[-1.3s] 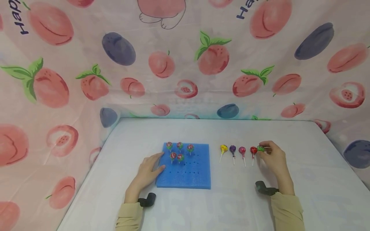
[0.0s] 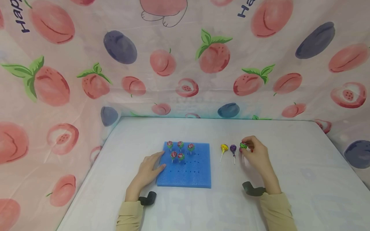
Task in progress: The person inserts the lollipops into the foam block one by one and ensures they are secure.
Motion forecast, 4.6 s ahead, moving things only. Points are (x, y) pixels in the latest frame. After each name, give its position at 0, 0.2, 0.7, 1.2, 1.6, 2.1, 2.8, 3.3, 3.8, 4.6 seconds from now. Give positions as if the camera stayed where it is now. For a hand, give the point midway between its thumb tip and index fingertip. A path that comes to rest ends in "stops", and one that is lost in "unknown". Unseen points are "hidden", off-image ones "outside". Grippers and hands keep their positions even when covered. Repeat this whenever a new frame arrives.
green-wrapped lollipop: (243, 147) (239, 147) (232, 148) (225, 147) (217, 150) (203, 154) (194, 155) (193, 155) (191, 156) (190, 156)
right hand: (244, 144) (240, 145) (232, 145) (226, 145) (217, 147) (203, 153) (194, 154) (193, 154) (190, 155) (190, 157)

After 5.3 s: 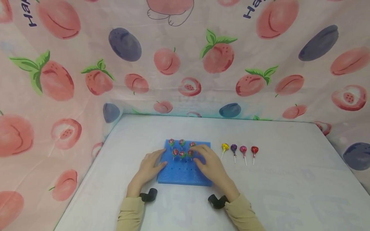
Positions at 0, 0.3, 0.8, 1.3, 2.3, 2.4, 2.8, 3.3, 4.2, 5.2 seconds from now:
red-wrapped lollipop: (255, 151) (255, 151) (255, 151) (255, 151) (255, 151) (255, 151) (255, 151) (255, 150) (256, 150) (247, 147)
right hand: (193, 154) (199, 152) (212, 146) (231, 141) (253, 144) (254, 144) (255, 146) (254, 146) (254, 148) (246, 145)

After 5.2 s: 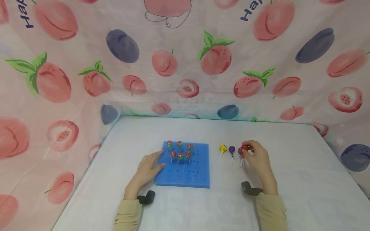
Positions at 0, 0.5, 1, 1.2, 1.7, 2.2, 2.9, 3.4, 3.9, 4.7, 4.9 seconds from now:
red-wrapped lollipop: (245, 149) (235, 148) (224, 149) (222, 149) (214, 150) (208, 152) (202, 154) (201, 155) stops
right hand: (244, 146) (234, 146) (225, 148) (221, 149) (213, 150) (207, 152) (201, 154) (200, 154) stops

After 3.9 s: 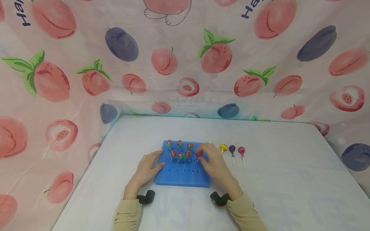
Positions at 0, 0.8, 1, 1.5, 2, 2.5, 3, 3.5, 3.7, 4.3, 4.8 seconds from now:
right hand: (199, 155) (198, 156) (198, 156) (198, 154) (200, 153) (206, 150) (216, 146) (230, 144) (235, 144) (239, 145) (240, 146)

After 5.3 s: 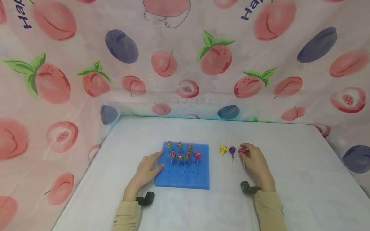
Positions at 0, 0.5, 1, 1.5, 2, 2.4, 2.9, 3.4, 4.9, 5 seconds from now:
pink-wrapped lollipop: (242, 151) (242, 152) (242, 152) (242, 152) (241, 150) (237, 150) (230, 150) (221, 152) (186, 157) (184, 158)
right hand: (241, 149) (241, 150) (242, 151) (241, 150) (241, 148) (237, 148) (228, 150) (221, 151) (185, 157) (182, 158)

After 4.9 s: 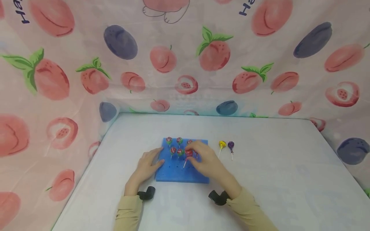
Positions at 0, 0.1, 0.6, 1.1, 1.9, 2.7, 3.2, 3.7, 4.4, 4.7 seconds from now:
pink-wrapped lollipop: (188, 153) (186, 155) (175, 158) (170, 159) (168, 161) stops
right hand: (187, 154) (184, 155) (173, 158) (169, 160) (167, 161) (167, 162) (169, 164) (175, 165) (191, 168) (201, 167)

